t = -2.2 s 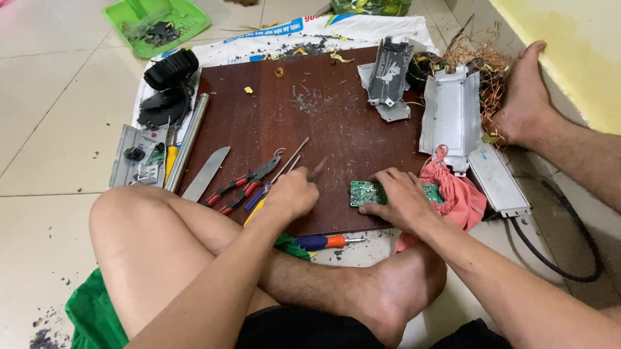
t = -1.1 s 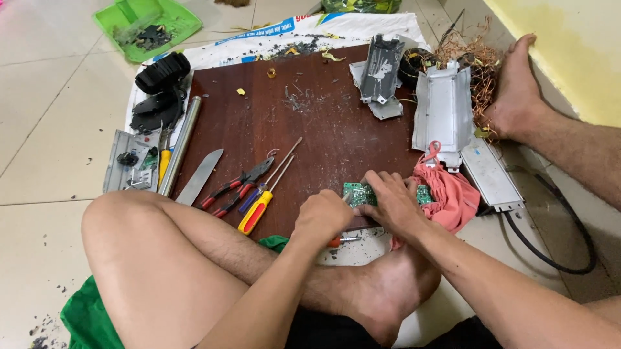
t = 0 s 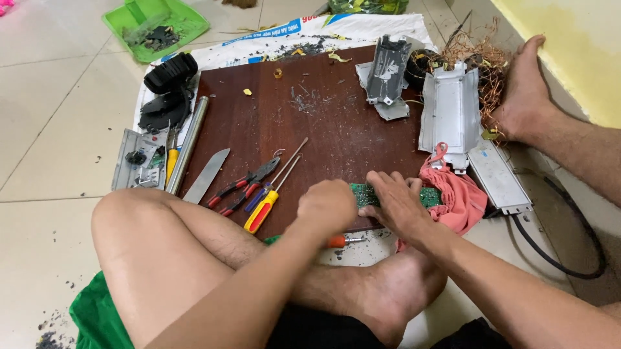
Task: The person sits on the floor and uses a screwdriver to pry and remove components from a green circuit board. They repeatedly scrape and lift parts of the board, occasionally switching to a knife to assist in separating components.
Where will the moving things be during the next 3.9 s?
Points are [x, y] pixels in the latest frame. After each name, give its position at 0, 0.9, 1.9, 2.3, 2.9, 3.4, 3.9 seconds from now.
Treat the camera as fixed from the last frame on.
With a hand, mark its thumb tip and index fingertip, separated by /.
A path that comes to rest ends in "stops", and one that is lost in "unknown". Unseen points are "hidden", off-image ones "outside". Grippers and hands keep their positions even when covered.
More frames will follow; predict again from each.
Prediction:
wooden-handled knife: [340, 206] [339, 206] [345, 208] [340, 216] [328, 241] [330, 220] [334, 212]
left hand: [337, 204]/[338, 207] [343, 205]/[329, 213] [354, 214]/[346, 232] [351, 208]/[345, 228] [348, 208]/[353, 221] [342, 210]/[344, 222] [339, 208]/[338, 226]
right hand: [363, 214]/[369, 190] [365, 189]/[357, 183] [365, 193]/[358, 190] [366, 196]/[363, 193] [365, 197]/[370, 200] [372, 182]/[366, 175] [372, 190]/[372, 179]

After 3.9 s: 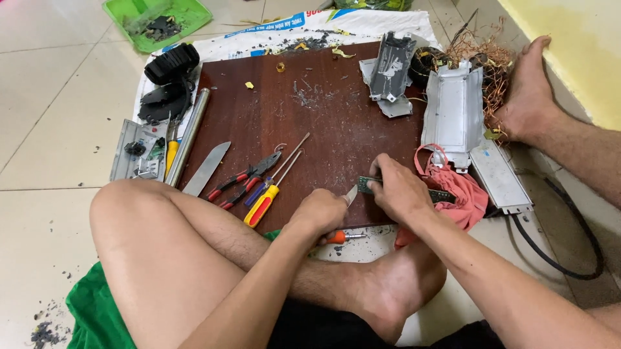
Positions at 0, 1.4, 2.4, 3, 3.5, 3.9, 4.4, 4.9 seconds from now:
green circuit board: [388, 189] [385, 194] [387, 193] [384, 193] [387, 188] [356, 160] [374, 172] [362, 182]
wooden-handled knife: [336, 207] [307, 223] [298, 219] [294, 215] [260, 196] [249, 193] [244, 194] [263, 194]
left hand: [341, 204]/[340, 222] [328, 207]/[327, 213] [329, 201]/[325, 199] [326, 206]/[328, 202] [297, 175]/[304, 177] [289, 193]/[292, 190] [285, 191]/[286, 189] [323, 199]/[311, 202]
right hand: [374, 186]/[374, 175] [366, 199]/[367, 185] [365, 197]/[364, 182] [363, 199]/[363, 184] [357, 196]/[349, 186] [348, 140]/[342, 132] [344, 205]/[335, 199] [345, 212]/[358, 175]

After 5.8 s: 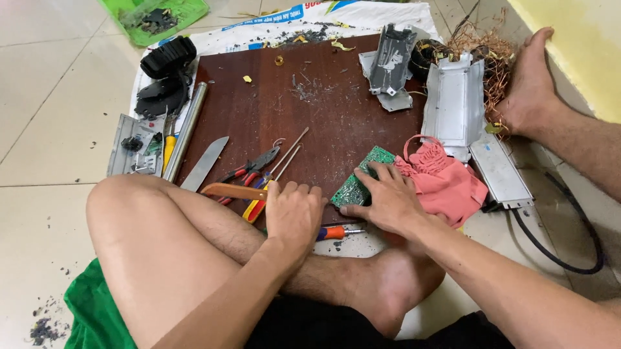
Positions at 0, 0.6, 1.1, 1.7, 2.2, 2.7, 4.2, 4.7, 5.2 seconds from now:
green circuit board: [361, 178] [364, 183] [364, 182] [365, 181] [363, 179] [360, 178] [365, 185] [367, 181] [363, 195]
wooden-handled knife: [264, 195] [263, 196] [267, 200] [267, 198] [273, 208] [270, 197] [278, 220] [285, 175] [274, 207]
left hand: [324, 200]/[312, 201] [320, 195]/[308, 197] [325, 196]/[312, 200] [322, 196]/[312, 199] [312, 203]/[316, 205] [313, 200]/[318, 206] [318, 209]/[320, 211] [322, 195]/[318, 202] [311, 198]/[311, 202]
right hand: [343, 208]/[357, 173] [335, 205]/[363, 175] [338, 203]/[364, 172] [340, 205]/[365, 173] [341, 207]/[360, 171] [344, 214]/[353, 170] [344, 204]/[369, 179] [342, 213]/[363, 173] [348, 202]/[369, 178]

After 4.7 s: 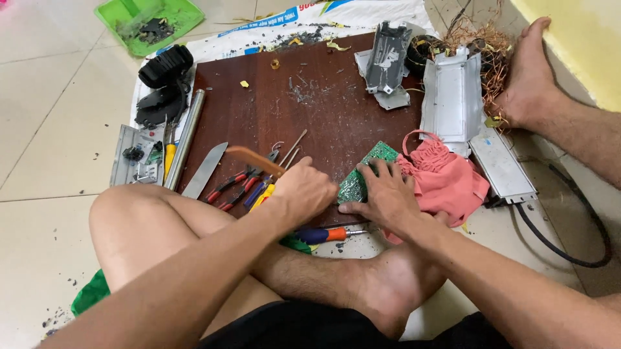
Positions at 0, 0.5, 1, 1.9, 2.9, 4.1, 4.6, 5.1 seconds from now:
green circuit board: [364, 175] [361, 189] [361, 188] [360, 191] [358, 189] stops
wooden-handled knife: [281, 173] [272, 205] [279, 217] [307, 216] [296, 238] [319, 209] [327, 210] [293, 216]
left hand: [319, 191]/[316, 199] [308, 194]/[309, 199] [311, 192]/[311, 195] [322, 199]/[316, 201] [325, 206]/[325, 203] [337, 196]/[338, 206] [340, 186]/[346, 200] [327, 186]/[322, 189]
right hand: [340, 208]/[360, 168] [346, 198]/[366, 173] [345, 203]/[362, 178] [349, 205]/[363, 183] stops

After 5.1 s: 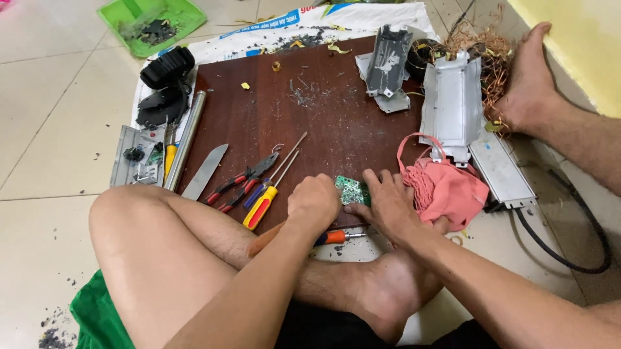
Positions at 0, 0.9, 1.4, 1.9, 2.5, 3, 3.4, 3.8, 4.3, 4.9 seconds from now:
green circuit board: [360, 192] [360, 193] [360, 193] [361, 195] [359, 196] [353, 185] [355, 190] [358, 190] [374, 203] [365, 201]
wooden-handled knife: [293, 222] [291, 213] [287, 216] [296, 202] [324, 203] [316, 221] [290, 228] [329, 198] [331, 197] [321, 191]
left hand: [327, 193]/[322, 195] [333, 196]/[328, 196] [332, 194]/[323, 196] [331, 183]/[324, 183] [339, 193]/[338, 210] [334, 185]/[337, 197] [334, 195]/[325, 201] [334, 198]/[338, 210] [333, 192]/[334, 196] [326, 185]/[328, 190]
right hand: [347, 208]/[367, 189] [350, 209]/[367, 188] [348, 210]/[367, 188] [347, 212]/[364, 188] [350, 192]/[345, 182] [350, 192]/[337, 178] [358, 195]/[344, 185] [358, 191]/[355, 180] [353, 181]/[351, 183] [359, 202]/[360, 200]

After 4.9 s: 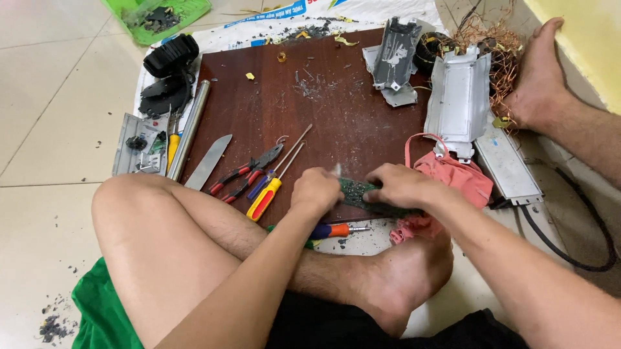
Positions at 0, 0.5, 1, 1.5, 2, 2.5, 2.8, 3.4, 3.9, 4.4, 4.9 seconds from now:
green circuit board: [372, 196] [356, 178] [358, 170] [368, 176] [367, 178] stops
wooden-handled knife: [327, 184] [309, 230] [310, 230] [318, 204] [303, 211] [320, 206] [309, 209] [303, 218] [326, 197] [296, 211] [301, 202]
left hand: [333, 179]/[334, 183] [326, 185]/[327, 189] [330, 190]/[330, 195] [341, 185]/[329, 187] [337, 188]/[322, 191] [342, 188]/[343, 196] [338, 185]/[328, 190] [335, 190]/[325, 200] [337, 187]/[324, 193] [330, 192]/[331, 195] [337, 186]/[321, 187]
right hand: [365, 196]/[366, 194] [358, 191]/[359, 175] [365, 174]/[367, 167] [370, 192]/[378, 167] [368, 195]/[375, 170] [357, 192]/[361, 164] stops

